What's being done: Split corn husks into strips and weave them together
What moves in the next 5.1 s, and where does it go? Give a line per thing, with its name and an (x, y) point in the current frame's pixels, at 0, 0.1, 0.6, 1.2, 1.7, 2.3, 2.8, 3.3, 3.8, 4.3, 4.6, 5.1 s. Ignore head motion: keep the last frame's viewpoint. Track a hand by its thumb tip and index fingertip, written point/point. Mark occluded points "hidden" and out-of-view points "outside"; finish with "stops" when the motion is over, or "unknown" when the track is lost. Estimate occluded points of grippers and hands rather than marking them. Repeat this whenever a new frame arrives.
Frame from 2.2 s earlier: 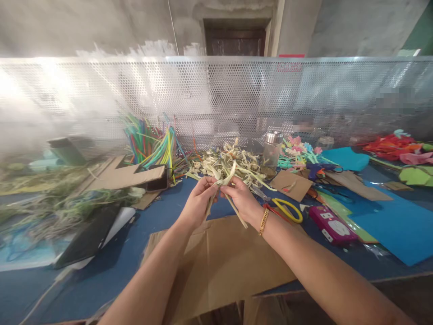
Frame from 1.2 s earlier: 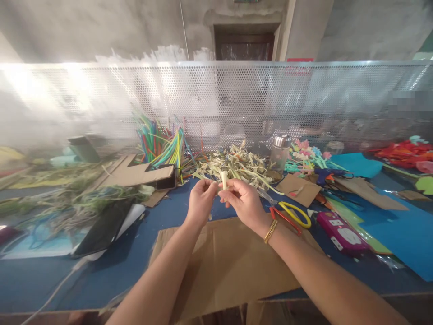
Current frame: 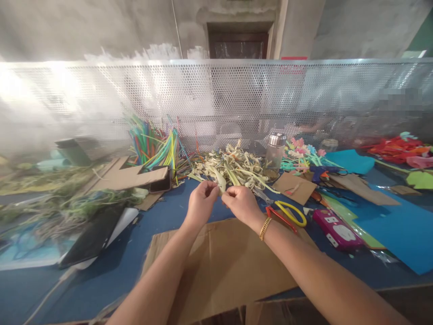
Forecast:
woven corn husk strips: (221, 186) (221, 185) (224, 183) (218, 186) (231, 190) (236, 198) (221, 187) (222, 187) (229, 192) (230, 187) (216, 178) (211, 181)
left hand: (219, 188)/(217, 191) (217, 188)/(216, 190) (219, 189)/(220, 191) (213, 185)/(212, 187) (231, 193)/(231, 199) (241, 201)/(245, 207) (219, 181)/(226, 187) (228, 190)/(224, 194) (231, 192)/(232, 201) (228, 187)/(231, 188) (216, 182)/(211, 176) (213, 181)/(212, 181)
right hand: (223, 196)/(227, 207) (222, 195)/(224, 203) (225, 191)/(226, 198) (220, 194)/(221, 191) (228, 184)/(231, 189) (243, 168)/(242, 172) (228, 191)/(227, 183) (231, 189)/(231, 189) (229, 185)/(228, 191) (236, 173)/(233, 175) (217, 196)/(226, 203) (216, 212)/(224, 216)

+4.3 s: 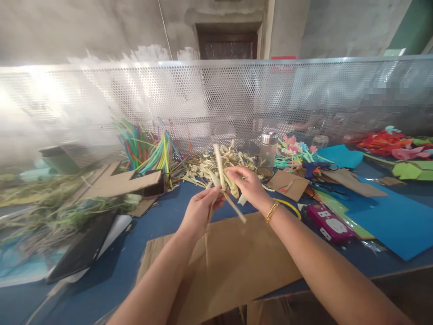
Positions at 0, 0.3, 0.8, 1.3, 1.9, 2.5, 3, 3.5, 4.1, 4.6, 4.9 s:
woven corn husk strips: (223, 188) (209, 180) (204, 184) (208, 187) (214, 188) (208, 185) (208, 187) (215, 186) (211, 187) (224, 184) (220, 176)
left hand: (222, 189)/(225, 189) (210, 184)/(205, 178) (207, 184)/(206, 183) (211, 186)/(211, 183) (220, 191)/(215, 195) (214, 188)/(211, 183) (208, 186)/(204, 184) (218, 190)/(215, 186) (215, 191)/(214, 194) (172, 178)/(172, 174) (209, 187)/(207, 182)
right hand: (229, 174)/(226, 176) (211, 198)/(221, 204) (210, 214)/(218, 217) (209, 202)/(222, 212) (221, 188)/(224, 194) (213, 194)/(220, 196) (213, 198)/(217, 204) (222, 186)/(217, 180) (221, 188)/(222, 192) (232, 170)/(232, 177) (236, 166)/(231, 171)

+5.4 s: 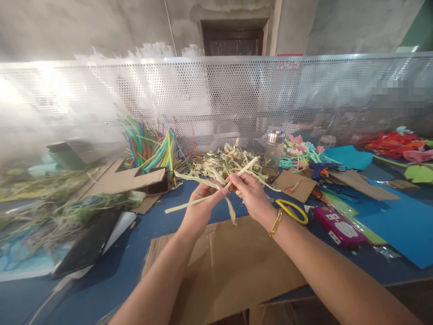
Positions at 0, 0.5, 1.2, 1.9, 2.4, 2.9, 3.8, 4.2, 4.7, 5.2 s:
woven corn husk strips: (225, 185) (223, 189) (213, 180) (217, 185) (214, 186) (213, 182) (222, 188) (225, 192) (219, 187) (219, 189)
left hand: (227, 190)/(224, 189) (226, 194)/(220, 195) (206, 180)/(208, 179) (219, 190)/(218, 199) (212, 184)/(214, 195) (215, 186)/(212, 180) (225, 192)/(227, 197) (229, 194)/(230, 202) (222, 189)/(221, 190) (220, 192)/(217, 193)
right hand: (232, 175)/(227, 184) (238, 171)/(231, 182) (228, 185)/(218, 179) (224, 189)/(224, 197) (227, 186)/(228, 194) (222, 192)/(225, 201) (225, 182)/(224, 187) (243, 166)/(245, 175) (222, 191)/(224, 196) (224, 191)/(229, 198)

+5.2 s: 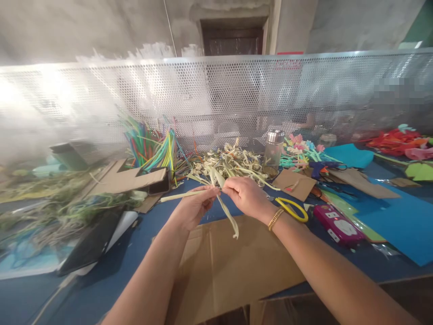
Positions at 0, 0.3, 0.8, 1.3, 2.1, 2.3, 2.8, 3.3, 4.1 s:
left hand: (220, 190)/(217, 192) (220, 187)/(223, 189) (222, 188)/(220, 200) (222, 188)/(223, 185) (220, 186)/(219, 186) (219, 185)/(217, 186) (220, 185)/(220, 186) (221, 188)/(217, 186) (221, 189)/(215, 189)
right hand: (223, 190)/(229, 197) (225, 186)/(228, 194) (224, 191)/(225, 198) (227, 186)/(228, 191) (227, 184)/(226, 188) (224, 186)/(224, 190) (225, 184)/(225, 186) (226, 185)/(222, 188) (225, 189)/(223, 190)

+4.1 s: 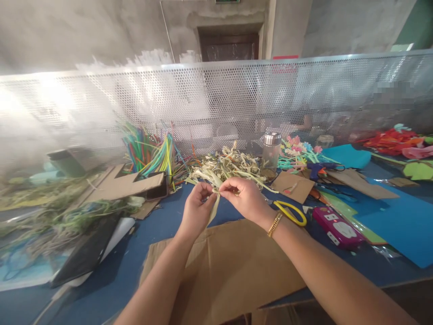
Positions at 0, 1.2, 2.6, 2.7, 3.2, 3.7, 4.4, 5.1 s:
right hand: (222, 193)/(220, 195) (220, 195)/(212, 196) (220, 193)/(222, 194) (219, 192)/(222, 195) (219, 190)/(223, 188) (225, 186)/(227, 186) (216, 195)/(221, 195) (219, 193)/(220, 196)

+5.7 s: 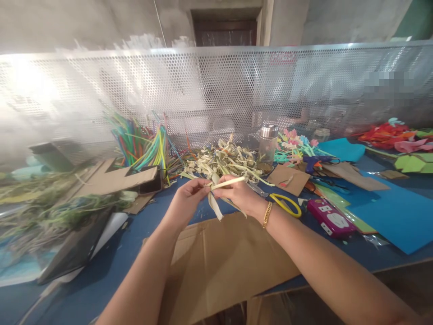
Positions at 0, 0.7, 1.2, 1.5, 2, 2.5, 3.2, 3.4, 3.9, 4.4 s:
right hand: (213, 192)/(216, 190) (216, 179)/(217, 193) (212, 187)/(212, 185) (215, 184)/(210, 186) (221, 176)/(213, 177) (213, 182)/(212, 184) (218, 188)/(220, 197) (221, 189)/(222, 196) (216, 190)/(217, 198) (216, 191)/(218, 196)

